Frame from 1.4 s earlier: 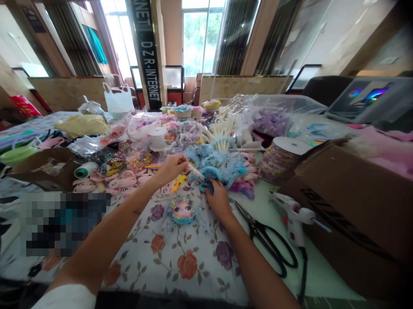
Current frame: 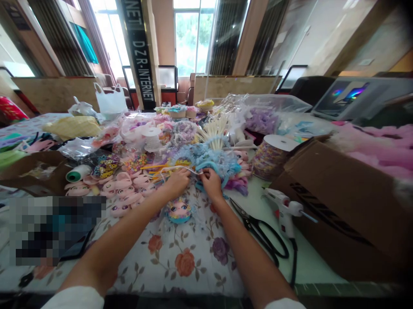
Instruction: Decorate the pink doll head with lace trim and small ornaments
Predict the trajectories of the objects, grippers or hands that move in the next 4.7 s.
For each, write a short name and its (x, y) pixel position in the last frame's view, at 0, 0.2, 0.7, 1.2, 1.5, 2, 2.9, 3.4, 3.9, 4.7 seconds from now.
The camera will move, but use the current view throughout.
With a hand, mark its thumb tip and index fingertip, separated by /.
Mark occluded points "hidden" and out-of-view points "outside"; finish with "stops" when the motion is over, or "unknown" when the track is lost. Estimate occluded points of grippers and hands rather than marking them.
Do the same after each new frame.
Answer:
wide white ribbon: (194, 173) (195, 171) (205, 160) (220, 148) (239, 174) (242, 220) (222, 220) (220, 213) (222, 214) (227, 194)
blue fuzzy headband: (208, 167) (208, 168) (208, 173) (207, 179) (206, 184) stops
left hand: (189, 183)/(188, 187) (189, 171)/(187, 175) (200, 141)/(198, 143) (196, 98)/(209, 94) (222, 130)/(227, 131) (211, 203)/(210, 207) (181, 223)/(192, 199) (170, 231)/(189, 213) (190, 214)/(199, 196) (230, 203)/(230, 187)
right hand: (201, 170)/(199, 171) (202, 172)/(200, 167) (203, 181)/(200, 169) unknown

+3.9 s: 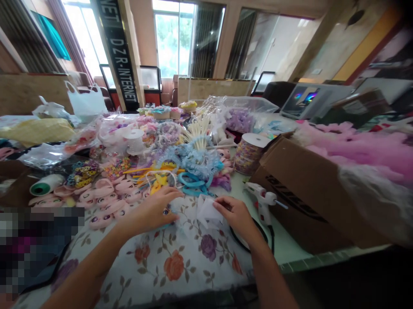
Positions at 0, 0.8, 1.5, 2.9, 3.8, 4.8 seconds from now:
wide white ribbon: (208, 210) (211, 191) (215, 202) (214, 194) (205, 207) (205, 208)
left hand: (177, 215)/(185, 195) (213, 200)/(213, 184) (218, 190)/(213, 200) (212, 188)/(208, 186) (70, 235)/(43, 228) (65, 249)/(31, 239)
right hand: (214, 202)/(213, 206) (213, 189)/(223, 195) (216, 198)/(214, 185) (225, 184)/(227, 168) (210, 209)/(212, 198) (211, 210)/(211, 202)

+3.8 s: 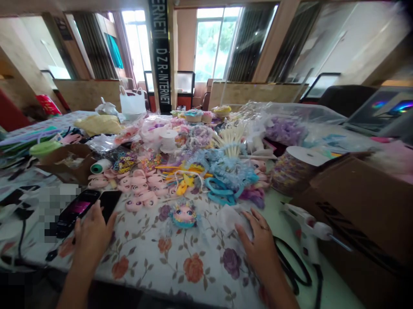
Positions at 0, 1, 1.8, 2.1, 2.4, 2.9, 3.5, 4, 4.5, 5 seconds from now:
light blue ruffled lace strip: hidden hidden hidden (198, 158) (207, 154) (236, 134) (232, 160) (235, 166) (256, 166) (250, 165)
thin white band: (191, 173) (191, 173) (191, 173) (191, 173) (191, 173) (191, 173) (191, 173) (211, 185) (204, 170) (198, 157)
left hand: (113, 211)/(96, 200) (107, 222)/(88, 206) (189, 168)/(188, 169) (195, 162)/(192, 160) (203, 143)/(199, 145) (230, 108)/(227, 108) (242, 140)/(236, 139) (205, 187)/(210, 185) unknown
right hand: (239, 223)/(241, 212) (239, 224)/(240, 216) (240, 226)/(239, 218) (239, 227)/(238, 218) (240, 228)/(239, 219) (240, 229)/(238, 221) (238, 150)/(238, 147) (255, 147)/(253, 150) (301, 147)/(297, 145) (275, 143)/(270, 145)

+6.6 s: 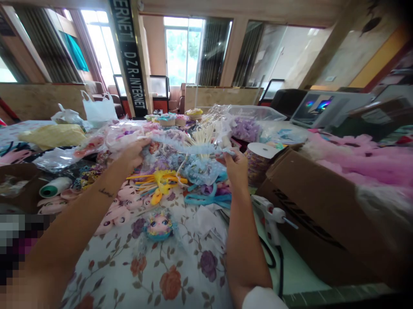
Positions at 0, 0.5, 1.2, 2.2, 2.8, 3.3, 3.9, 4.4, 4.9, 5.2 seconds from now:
wide white ribbon: (210, 222) (210, 222) (210, 222) (215, 217) (213, 207) (213, 219) (202, 215) (206, 215) stops
light blue ruffled lace strip: (190, 149) (193, 173) (188, 167) hidden hidden hidden hidden hidden hidden hidden
blue fuzzy headband: (206, 199) (206, 199) (206, 199) (206, 199) (213, 200) (216, 201) (217, 200) (215, 197) stops
left hand: (152, 141)/(151, 141) (170, 161)/(168, 156) (159, 163)/(160, 157) (199, 216)/(202, 218) (195, 208)/(199, 212) (185, 201)/(192, 204) (188, 196)/(196, 193) (151, 205)/(156, 205) (127, 204)/(132, 203) (108, 171)/(95, 162)
right hand: (223, 151)/(221, 151) (218, 170)/(214, 165) (210, 159)/(215, 151) (227, 216)/(224, 212) (227, 205)/(222, 200) (225, 216)/(213, 203) (205, 237)/(197, 228) (205, 217)/(206, 219) (194, 218)/(190, 214) (194, 220)/(191, 217)

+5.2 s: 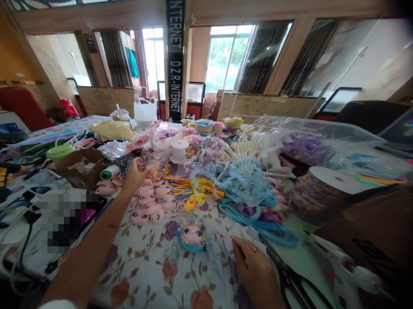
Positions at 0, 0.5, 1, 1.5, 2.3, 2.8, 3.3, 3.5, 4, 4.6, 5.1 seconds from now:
left hand: (152, 168)/(142, 158) (157, 156)/(151, 155) (145, 162)/(140, 160) (152, 168)/(148, 170) (153, 162)/(154, 157) (176, 164)/(177, 165) (193, 224)/(197, 222) (189, 258)/(201, 234) (197, 216)/(202, 210) (203, 190)/(213, 189) (205, 194)/(215, 193)
right hand: (235, 245)/(230, 239) (236, 243)/(229, 236) (235, 249)/(228, 242) (233, 250)/(226, 245) (233, 252)/(226, 247) (233, 251)/(226, 246) (231, 252)/(224, 249) (231, 252)/(223, 249) (232, 248)/(225, 245) (224, 190)/(220, 185) (215, 187)/(213, 187)

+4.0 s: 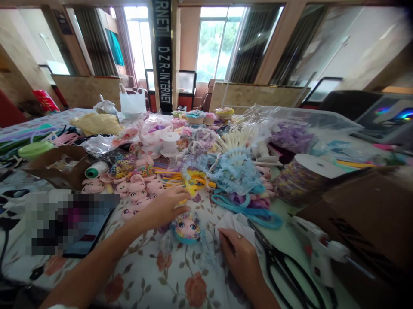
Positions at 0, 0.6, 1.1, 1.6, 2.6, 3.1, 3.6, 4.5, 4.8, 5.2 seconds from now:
purple lace-trimmed headband: hidden (200, 162) (200, 162) (200, 162) (200, 162) (201, 158) (203, 155) (190, 151) (210, 165) hidden
left hand: (189, 209)/(194, 203) (196, 183)/(205, 181) (198, 187)/(207, 185) (199, 186)/(203, 177) (200, 185)/(204, 178) (200, 187)/(205, 175) (198, 188)/(204, 179) (196, 162)/(190, 153) (205, 177)/(205, 163) (226, 210)/(224, 195)
right hand: (223, 236)/(217, 234) (216, 181)/(212, 177) (207, 179)/(205, 179) (207, 168)/(206, 169) (215, 173)/(216, 172) (208, 162)/(206, 163) (209, 149)/(207, 149) (195, 147)/(194, 147) (209, 166)/(211, 172) (236, 195)/(234, 195)

